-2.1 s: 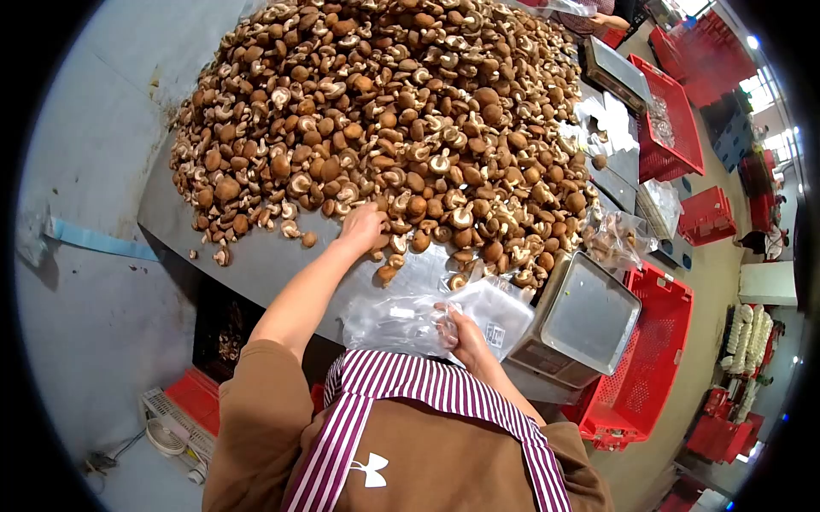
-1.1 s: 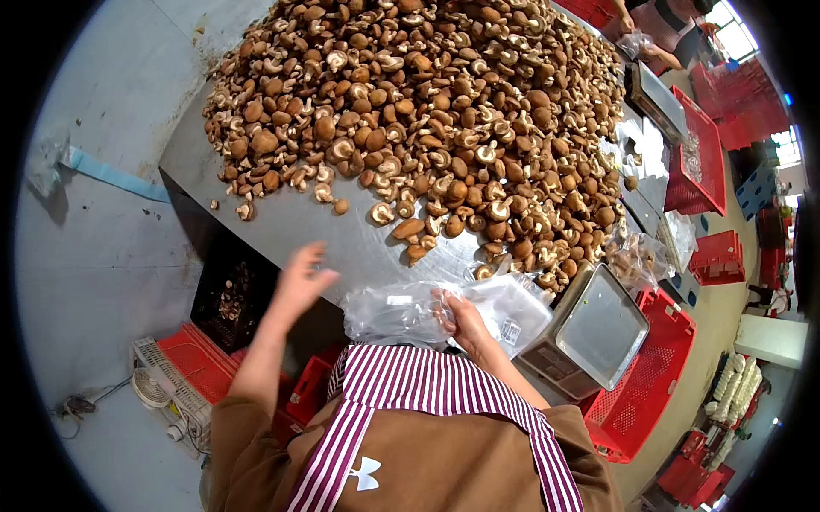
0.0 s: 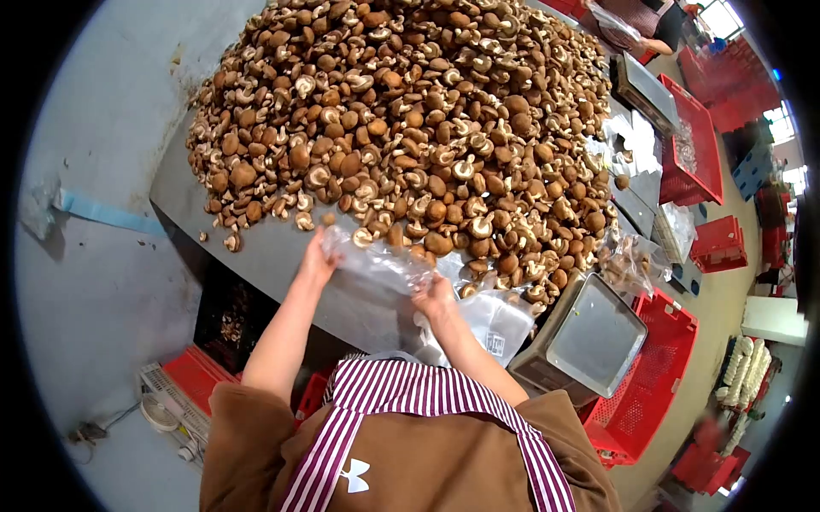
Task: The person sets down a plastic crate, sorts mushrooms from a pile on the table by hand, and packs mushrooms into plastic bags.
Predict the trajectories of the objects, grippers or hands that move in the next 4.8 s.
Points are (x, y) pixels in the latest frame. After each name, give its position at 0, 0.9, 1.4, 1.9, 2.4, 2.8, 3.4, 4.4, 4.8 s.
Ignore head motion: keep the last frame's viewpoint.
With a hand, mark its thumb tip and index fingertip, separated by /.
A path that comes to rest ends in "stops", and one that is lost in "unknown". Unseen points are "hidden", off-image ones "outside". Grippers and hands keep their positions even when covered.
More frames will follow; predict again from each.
clear plastic bag: (378, 262) (430, 246) (430, 243) (429, 263) (425, 298) (428, 307) (424, 293) (629, 234) (613, 243)
small brown mushroom: hidden hidden hidden hidden hidden hidden hidden (421, 227) (402, 236)
left hand: (322, 226)/(338, 230) (392, 191)/(396, 197) (435, 178)/(419, 186) (422, 244)/(417, 226) (376, 296)/(396, 280) (360, 303)/(376, 283) (391, 231)/(390, 221) (418, 234)/(426, 213) (415, 230)/(416, 226)
right hand: (432, 270)/(421, 263) (492, 202)/(483, 207) (463, 200)/(467, 199) (457, 257)/(462, 242) (477, 308)/(471, 292) (506, 321)/(492, 306) (473, 333)/(468, 325) (662, 282)/(661, 271) (614, 286)/(617, 277)

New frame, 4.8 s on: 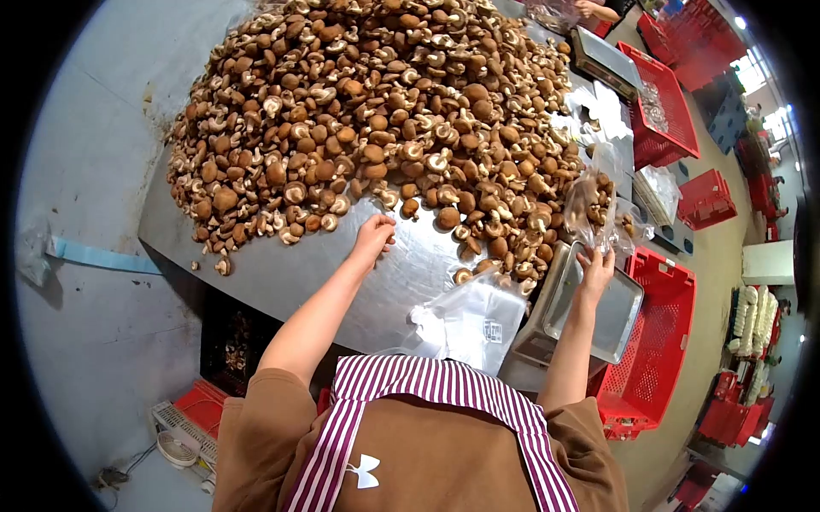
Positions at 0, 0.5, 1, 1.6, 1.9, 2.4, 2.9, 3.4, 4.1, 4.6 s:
clear plastic bag: hidden hidden (469, 322) (472, 318) (468, 320) (459, 314) (456, 317) (452, 319) (456, 311) (449, 320)
small brown mushroom: (383, 234) (402, 209) (313, 254) hidden hidden hidden hidden hidden hidden hidden
left hand: (394, 227)/(395, 223) (407, 219)/(410, 200) (318, 257)/(311, 252) (326, 300)/(327, 295) (422, 315)/(420, 305) (415, 319)/(409, 317) (409, 322)/(404, 320) (414, 330)/(405, 330) (434, 305)/(438, 297) (421, 305)/(425, 299)
right hand: (599, 249)/(601, 241) (561, 285)/(565, 269) (473, 300)/(469, 289) (453, 320)/(462, 316) (453, 315)/(457, 312) (472, 315)/(474, 310) (488, 313)/(491, 309) (479, 313)/(481, 310) (490, 290)/(490, 292) (476, 306)/(476, 309)

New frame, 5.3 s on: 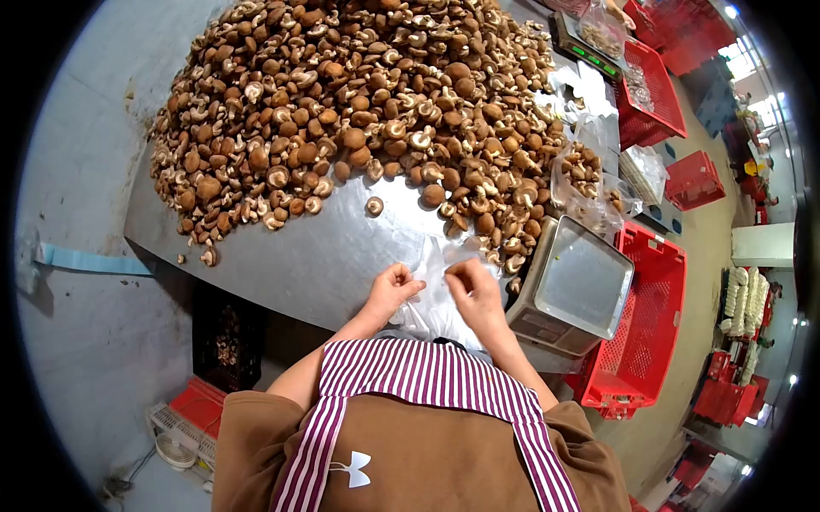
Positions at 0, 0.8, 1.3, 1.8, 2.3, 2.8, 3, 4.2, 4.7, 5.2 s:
clear plastic bag: (436, 292) (428, 284) (439, 286) (392, 268) (400, 270) (312, 230) (321, 203) (382, 196) (385, 184) (396, 233)
left hand: (420, 284)/(411, 286) (361, 266)/(354, 265) (421, 281)/(422, 272) (330, 247)/(335, 246) (331, 259)/(346, 258) (250, 238)/(270, 231) (262, 167)/(275, 177) (339, 152)/(346, 158) (365, 153)/(370, 154) (363, 247)/(364, 213)
right hand: (450, 278)/(454, 275) (493, 258)/(498, 256) (470, 252)/(472, 244) (446, 279)/(448, 275) (479, 234)/(471, 234) (360, 207)/(352, 207) (365, 187)/(358, 183) (419, 140)/(422, 157) (397, 159)/(397, 155) (444, 218)/(435, 215)

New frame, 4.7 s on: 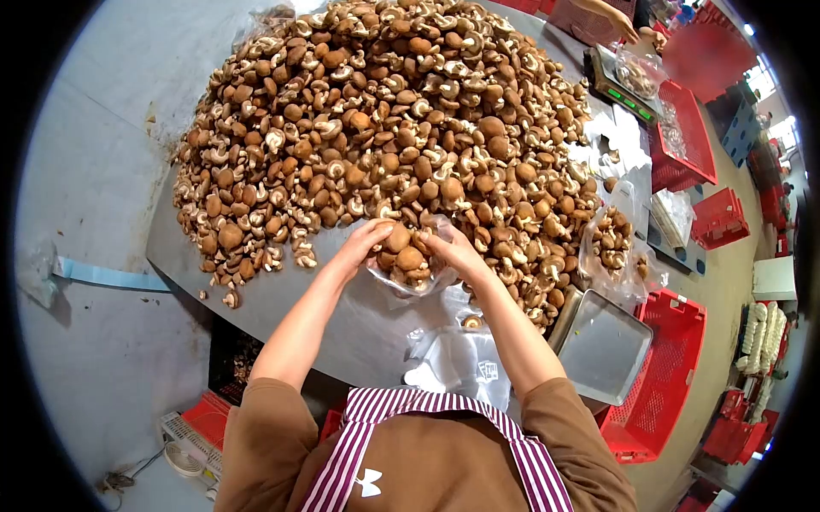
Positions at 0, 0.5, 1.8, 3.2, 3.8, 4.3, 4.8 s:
clear plastic bag: (410, 259) (419, 305) (414, 300) (415, 301) (418, 301) (415, 300) (411, 300)
orange-brown mushroom: hidden (407, 308) (359, 356) hidden hidden hidden hidden
large brown mushroom: hidden hidden hidden (433, 311) (422, 303) (388, 316) hidden
left hand: (391, 227)/(395, 223) (384, 325)/(387, 290) (368, 363)/(353, 346) (427, 315)/(427, 305) (412, 311)/(415, 303) (381, 322)/(382, 309) (246, 337)/(249, 332)
right hand: (423, 235)/(424, 225) (467, 299)/(459, 294) (484, 300)/(474, 295) (486, 308)/(477, 304) (486, 309)/(476, 304) (485, 308)/(475, 304) (475, 306)/(465, 305)

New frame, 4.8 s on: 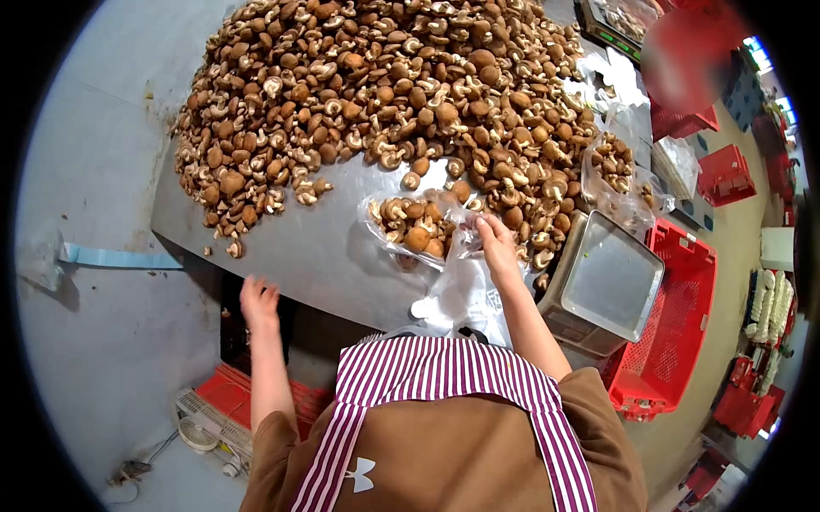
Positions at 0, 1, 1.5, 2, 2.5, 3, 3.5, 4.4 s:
clear plastic bag: (414, 228) (450, 231) (575, 155) (581, 128) stops
clear plastic bag: hidden hidden (478, 296) (471, 293) (470, 292) (479, 296) (478, 292) (503, 266)
left hand: (248, 279)/(253, 277) (452, 267)/(453, 259) (423, 282)/(422, 270) (431, 311)/(430, 302) (424, 307)/(424, 300) (432, 310)/(427, 301) (431, 312)/(425, 303) (420, 219)/(412, 220)
right hand: (478, 220)/(468, 221) (441, 250)/(433, 239) (629, 128)/(616, 126) (470, 290)/(477, 286) (493, 286)/(495, 282) (471, 300)/(473, 295) (471, 298)/(475, 293) (544, 261)/(544, 259)

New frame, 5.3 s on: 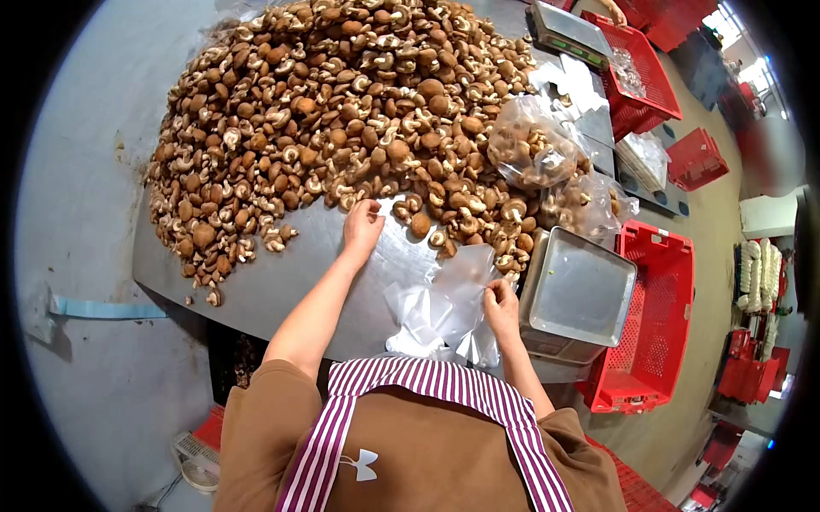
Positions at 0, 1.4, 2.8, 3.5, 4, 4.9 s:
clear plastic bag: (448, 301) (442, 306) (462, 323) (444, 318) (445, 308) (449, 312)
left hand: (383, 218)/(376, 206) (417, 291)/(420, 287) (437, 326)/(432, 326) (414, 299)/(414, 312) (368, 282)/(370, 297) (372, 303)/(371, 294)
right hand: (488, 288)/(488, 288) (473, 294)/(473, 293) (432, 316)/(434, 321) (424, 319)/(430, 312) (519, 270)/(510, 270) (514, 274)/(519, 269)

